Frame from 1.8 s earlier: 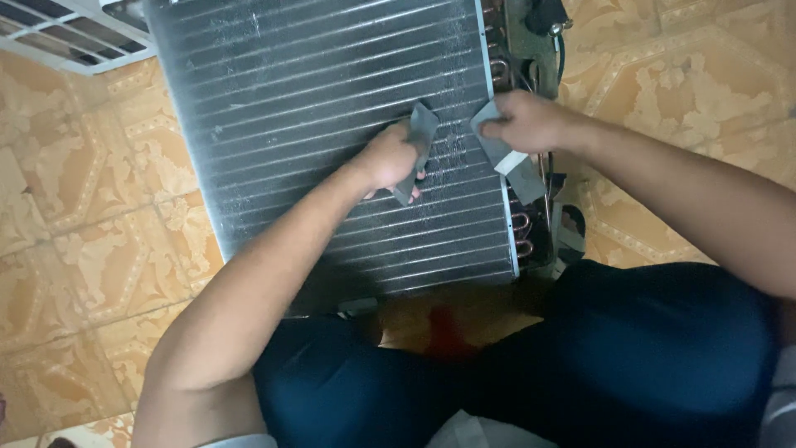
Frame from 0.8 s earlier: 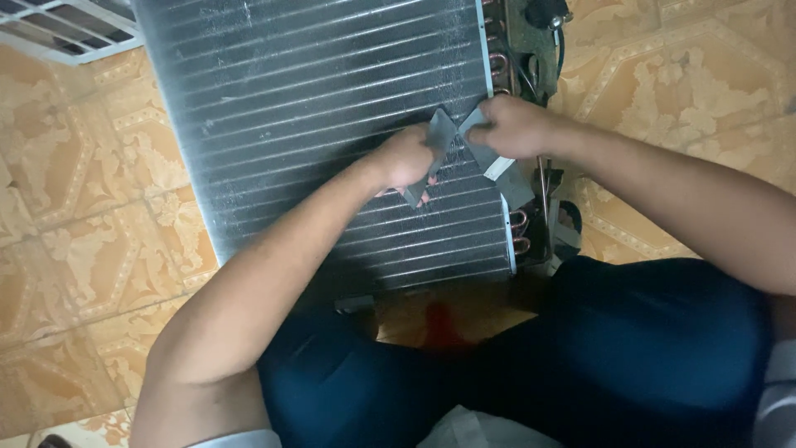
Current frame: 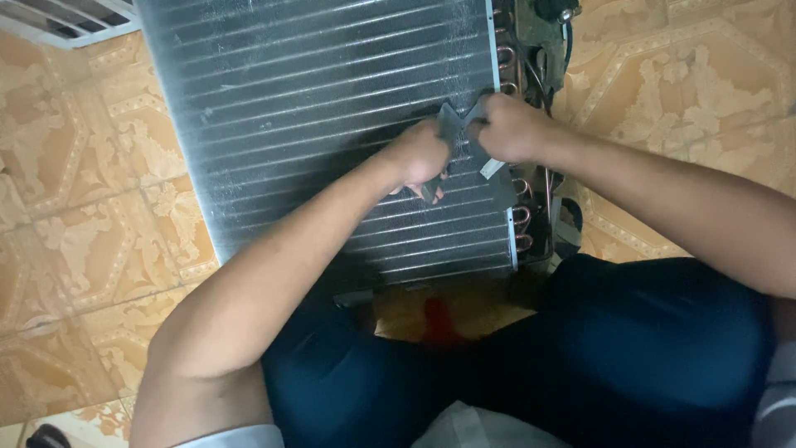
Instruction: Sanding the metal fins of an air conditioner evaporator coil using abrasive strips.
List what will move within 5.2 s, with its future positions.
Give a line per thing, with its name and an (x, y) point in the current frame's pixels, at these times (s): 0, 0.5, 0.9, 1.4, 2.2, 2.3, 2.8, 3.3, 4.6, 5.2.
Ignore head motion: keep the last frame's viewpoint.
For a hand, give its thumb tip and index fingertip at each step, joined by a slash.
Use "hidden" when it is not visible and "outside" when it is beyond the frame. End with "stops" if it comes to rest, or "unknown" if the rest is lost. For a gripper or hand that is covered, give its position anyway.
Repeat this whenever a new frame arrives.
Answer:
plain gray flat strip: (439, 153) (438, 154) (432, 159) (438, 164) (441, 165) (441, 163) (442, 164) (424, 152) (438, 176) (438, 175)
gray flat strip with white tape band: (490, 156) (492, 167) (506, 159) (504, 162) (502, 164) (498, 163) (499, 167) (516, 149) (512, 171) (512, 169)
left hand: (442, 146)/(446, 141) (448, 143)/(449, 139) (440, 149)/(441, 140) (448, 157)/(446, 146) (448, 157)/(450, 155) (444, 156)/(447, 157) (450, 159)/(449, 153) (429, 151)/(442, 133) (446, 177)/(449, 167) (442, 180)/(446, 165)
right hand: (483, 130)/(481, 124) (466, 146)/(474, 147) (481, 143)/(489, 149) (484, 141)/(480, 133) (482, 137)/(481, 131) (483, 141)/(485, 137) (475, 150)/(493, 151) (492, 130)/(487, 129) (485, 152)/(493, 159) (482, 154)/(495, 165)

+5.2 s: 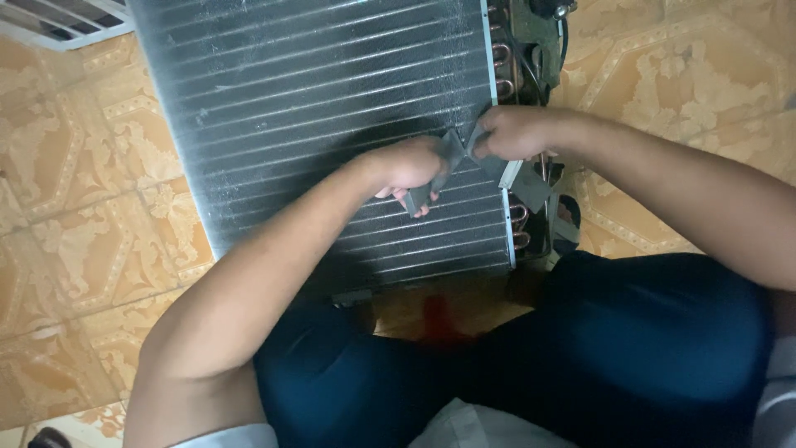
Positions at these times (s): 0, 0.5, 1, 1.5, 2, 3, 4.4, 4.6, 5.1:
plain gray flat strip: (434, 173) (437, 175) (422, 166) (416, 147) (408, 107) (377, 98) (416, 143) (420, 159) (422, 163)
gray flat strip with white tape band: (507, 165) (508, 167) (497, 136) (497, 132) (528, 91) (518, 108) (507, 147) (505, 155) (504, 156)
left hand: (438, 177)/(441, 162) (445, 173)/(449, 169) (432, 162)/(448, 150) (425, 143)/(438, 123) (416, 105)/(419, 99) (385, 88)/(387, 80) (438, 135)/(439, 133) (430, 147)/(435, 147) (443, 160)/(440, 151)
right hand: (477, 151)/(490, 162) (478, 150)/(488, 160) (477, 109)/(473, 110) (477, 106)/(468, 101) (503, 79)/(505, 58) (488, 80)/(484, 81) (479, 127)/(487, 131) (474, 126)/(488, 140) (471, 133)/(487, 146)

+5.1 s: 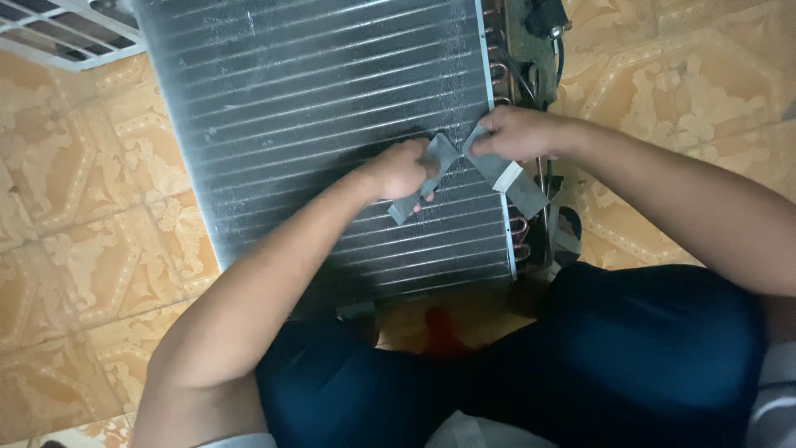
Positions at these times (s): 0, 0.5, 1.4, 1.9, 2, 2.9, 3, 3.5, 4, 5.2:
plain gray flat strip: (423, 178) (427, 176) (427, 176) (429, 182) (430, 184) (433, 184) (432, 185) (420, 171) (421, 161) (414, 157)
gray flat strip with white tape band: (504, 172) (505, 172) (512, 172) (511, 179) (511, 180) (508, 183) (509, 182) (512, 171) (507, 165) (507, 149)
left hand: (444, 176)/(440, 166) (440, 163)/(440, 158) (437, 161)/(439, 153) (442, 172)/(445, 164) (442, 171)/(445, 163) (442, 176)/(446, 169) (444, 176)/(447, 168) (434, 162)/(434, 151) (435, 146)/(437, 145) (426, 144)/(426, 134)
right hand: (471, 149)/(486, 161) (472, 152)/(488, 163) (477, 151)/(490, 163) (478, 159)/(491, 172) (478, 159)/(496, 171) (471, 159)/(487, 173) (474, 162)/(493, 174) (480, 146)/(495, 158) (476, 145)/(482, 155) (472, 126)/(478, 138)

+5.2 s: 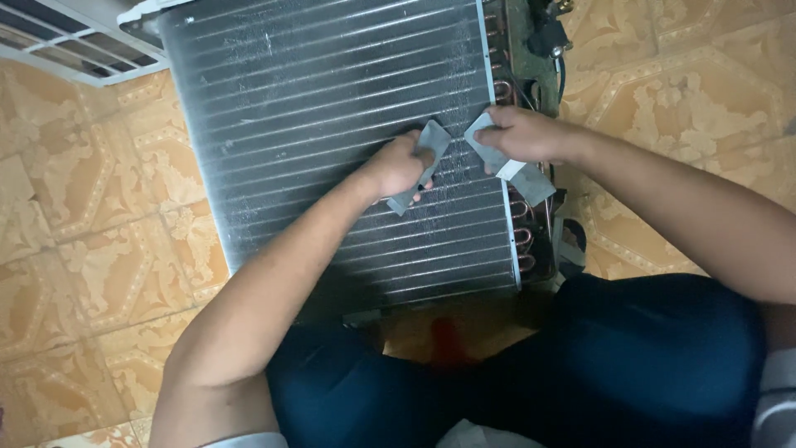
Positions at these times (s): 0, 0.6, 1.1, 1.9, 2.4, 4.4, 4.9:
plain gray flat strip: (418, 167) (421, 170) (428, 170) (429, 170) (430, 173) (414, 198) (414, 198)
gray flat strip with white tape band: (509, 159) (507, 165) (505, 162) (500, 167) (501, 167) (458, 177) (458, 177)
right hand: (475, 137)/(481, 148) (477, 147)/(479, 152) (481, 137)/(475, 139) (480, 139)/(474, 140) (473, 138)/(478, 137) (530, 110)/(546, 110) (516, 124)/(522, 113)

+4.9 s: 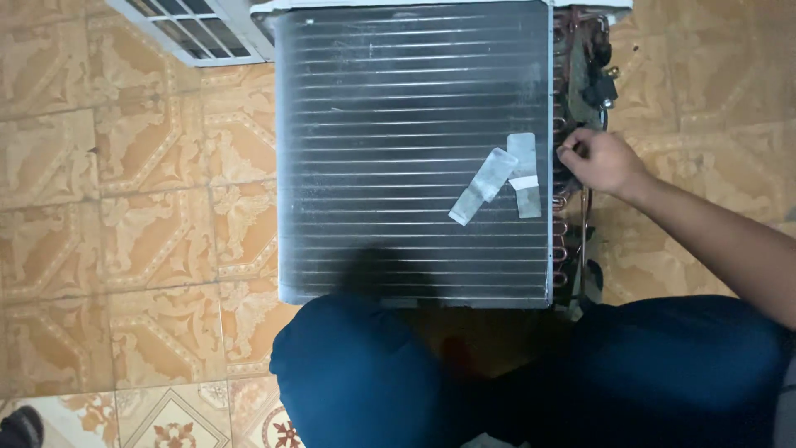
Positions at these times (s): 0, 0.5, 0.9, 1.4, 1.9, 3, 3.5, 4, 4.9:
black smartphone: hidden (194, 404) (284, 190) (462, 124) (460, 120) (464, 123) (480, 145) (468, 132) (389, 101)
right hand: (565, 158)/(569, 152) (562, 158)/(561, 156) (558, 145)/(556, 145) (551, 157)/(551, 158) (547, 161)/(548, 160) (548, 126)/(550, 108) (537, 137)/(517, 87) (518, 166)/(484, 153) (536, 147)/(521, 138)

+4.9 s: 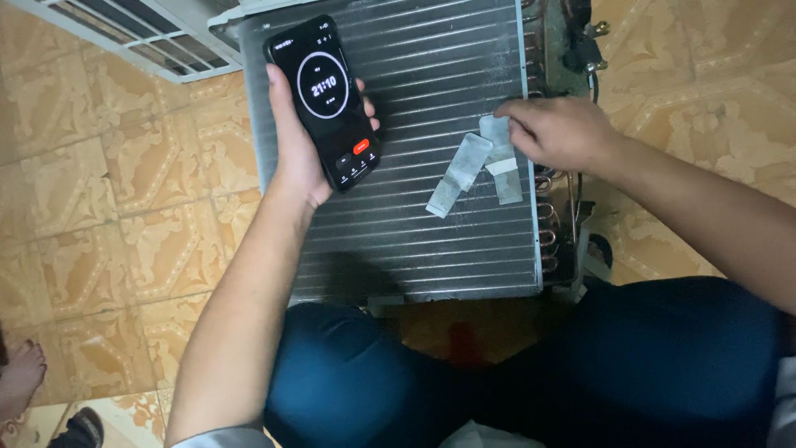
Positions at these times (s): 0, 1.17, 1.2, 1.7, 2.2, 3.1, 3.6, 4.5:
plain gray flat strip: (459, 175) (459, 175) (459, 175) (459, 175) (459, 175) (453, 173) (453, 177) (433, 168)
black smartphone: (323, 102) (122, 286) (124, 308) hidden hidden hidden hidden hidden
left hand: (261, 73)/(357, 84) (96, 289)/(145, 258) (98, 310)/(135, 280) unknown
right hand: (518, 122)/(503, 113) (535, 126)/(525, 117) (538, 126)/(526, 117) (558, 124)/(550, 115) (548, 131)/(542, 125) (502, 174)/(521, 134) (490, 170)/(528, 162) (504, 168)/(518, 166)

